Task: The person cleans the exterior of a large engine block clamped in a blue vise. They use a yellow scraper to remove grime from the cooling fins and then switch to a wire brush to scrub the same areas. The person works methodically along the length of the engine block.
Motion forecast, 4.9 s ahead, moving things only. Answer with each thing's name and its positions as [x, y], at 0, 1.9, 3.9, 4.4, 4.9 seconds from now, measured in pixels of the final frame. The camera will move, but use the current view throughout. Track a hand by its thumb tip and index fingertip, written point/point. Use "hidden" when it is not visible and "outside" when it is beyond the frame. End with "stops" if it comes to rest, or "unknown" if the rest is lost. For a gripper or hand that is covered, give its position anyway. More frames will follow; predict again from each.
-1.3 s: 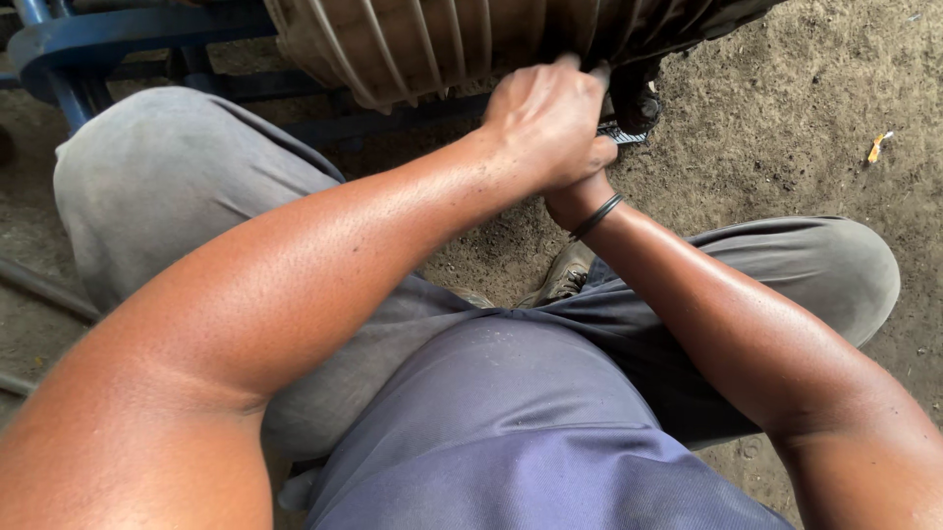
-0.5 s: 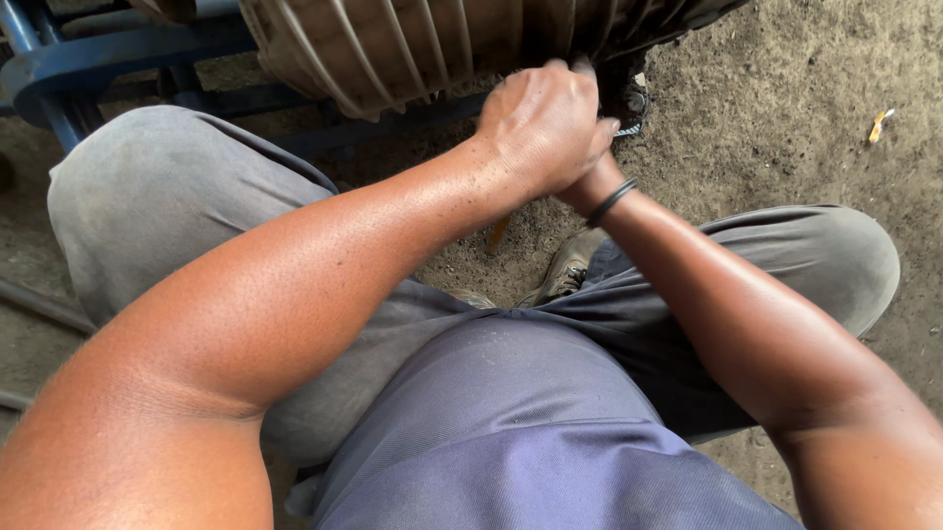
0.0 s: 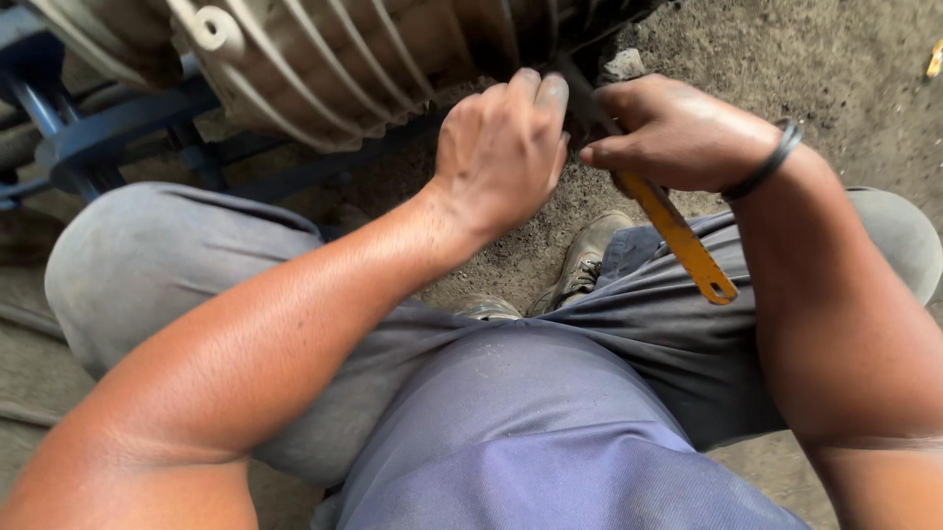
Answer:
yellow hacksaw-blade scraper: [645, 194] [566, 54] [553, 84] [551, 82] [540, 22]
left hand: [556, 137]/[543, 107] [559, 36]/[573, 21] [555, 68]/[545, 72] [549, 65]/[567, 47] [559, 46]/[552, 41]

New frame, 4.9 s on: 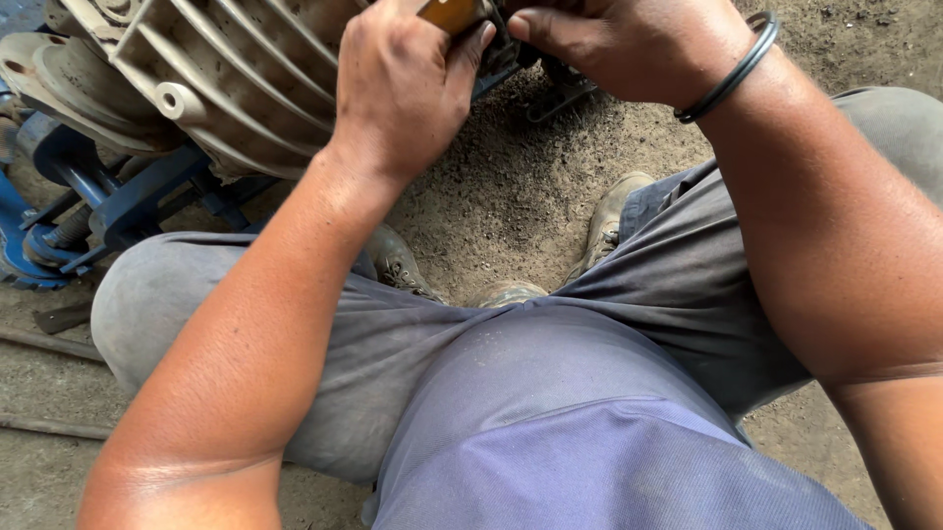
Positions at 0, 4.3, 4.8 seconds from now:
yellow hacksaw-blade scraper: [454, 13] [617, 25] outside
left hand: [481, 32]/[473, 29] outside [476, 106]/[475, 52]
right hand: [525, 32]/[531, 22] [492, 35]/[499, 38] [521, 57]/[521, 35]

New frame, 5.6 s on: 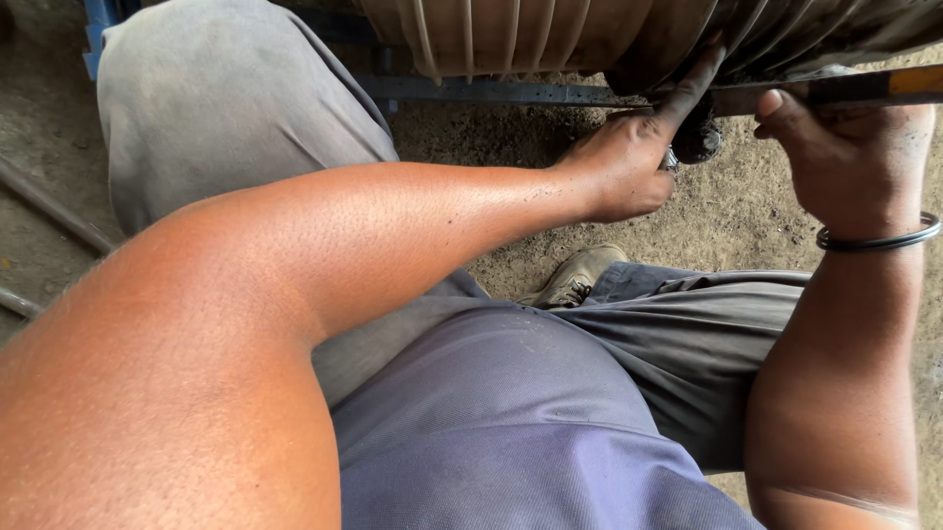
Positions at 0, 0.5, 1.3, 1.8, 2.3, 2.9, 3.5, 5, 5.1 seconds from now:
yellow hacksaw-blade scraper: [855, 88] [862, 109] [607, 238] hidden hidden hidden hidden hidden hidden
left hand: [647, 172]/[703, 43] [715, 77]/[699, 131] [680, 111]/[679, 129] [678, 156]/[700, 54] [682, 144]/[695, 79] [689, 149]/[715, 47] [681, 150]/[720, 38] [707, 118]/[728, 31] [702, 121]/[727, 35]
right hand: [770, 106]/[784, 90] [767, 90]/[779, 73] [639, 145]/[618, 138] [627, 141]/[602, 141] [636, 133]/[610, 133] [626, 133]/[601, 132] [608, 131]/[585, 132] [620, 109]/[595, 111] [622, 110]/[598, 111]

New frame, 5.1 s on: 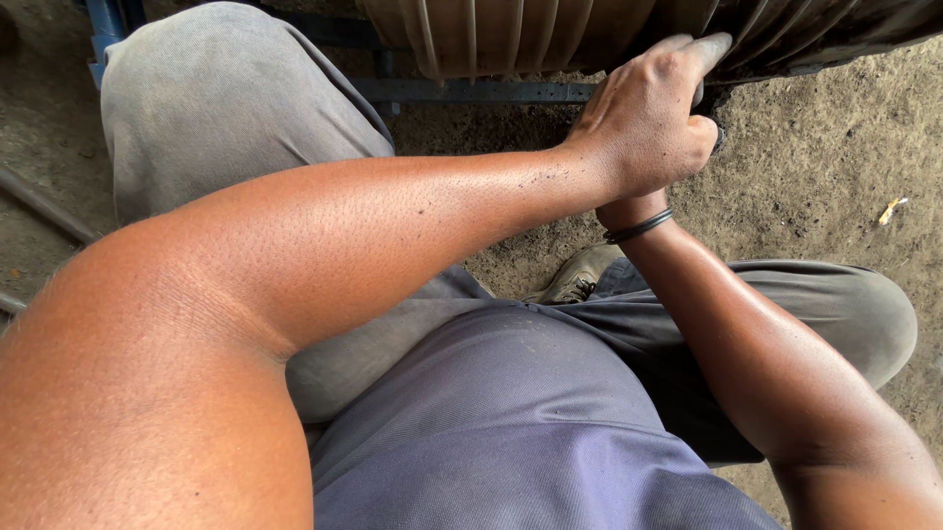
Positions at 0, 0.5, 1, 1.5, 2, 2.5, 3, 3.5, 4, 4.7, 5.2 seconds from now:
yellow hacksaw-blade scraper: hidden hidden [547, 215] [536, 210] [549, 209] [580, 193] [599, 199] [590, 209] [585, 213] [581, 216] [577, 217]
left hand: [687, 118]/[709, 31] [697, 98]/[723, 16] [697, 93]/[744, 4] [683, 114]/[737, 28] [696, 103]/[754, 8] [697, 96]/[732, 29] [701, 93]/[747, 22] [696, 117]/[748, 21] [680, 133]/[723, 39] [679, 129]/[713, 42] [671, 136]/[707, 54]
right hand: [609, 108]/[585, 110] [631, 106]/[604, 105] [658, 92]/[629, 91] [653, 101]/[629, 87] [651, 97]/[632, 85] [657, 92]/[647, 87] [673, 87]/[652, 75] [662, 106]/[641, 99] [671, 108]/[639, 83] [647, 106]/[635, 96] [655, 113]/[628, 100]

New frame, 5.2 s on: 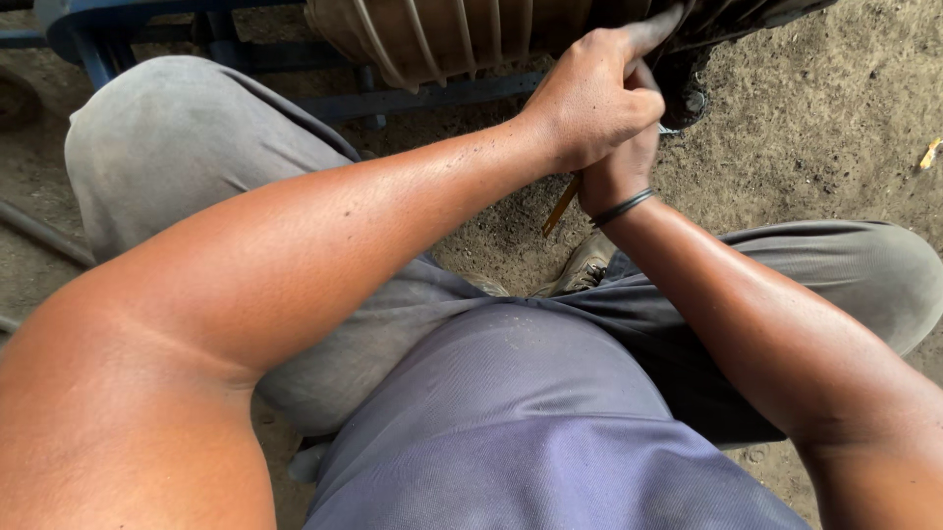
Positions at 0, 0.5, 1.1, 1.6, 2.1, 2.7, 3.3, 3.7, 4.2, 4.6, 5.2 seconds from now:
yellow hacksaw-blade scraper: [564, 200] [565, 207] [565, 211] [565, 209] [561, 214] hidden hidden [519, 217] [531, 207] [537, 199] [559, 201]
left hand: [634, 104]/[659, 15] [647, 107]/[668, 16] [642, 117]/[653, 31] [647, 121]/[662, 32] [653, 123]/[650, 34] [627, 148]/[623, 110] [629, 139]/[628, 98] [633, 134]/[633, 97] [650, 124]/[646, 90] [659, 112]/[656, 72] [672, 94]/[667, 65]
right hand: [622, 83]/[595, 75] [617, 85]/[593, 80] [600, 103]/[594, 101] [602, 104]/[595, 99] [618, 108]/[595, 91] [597, 117]/[564, 113] [577, 124]/[549, 117] [556, 129]/[552, 130] [566, 119]/[560, 111] [567, 109]/[571, 97] [583, 94]/[587, 82]

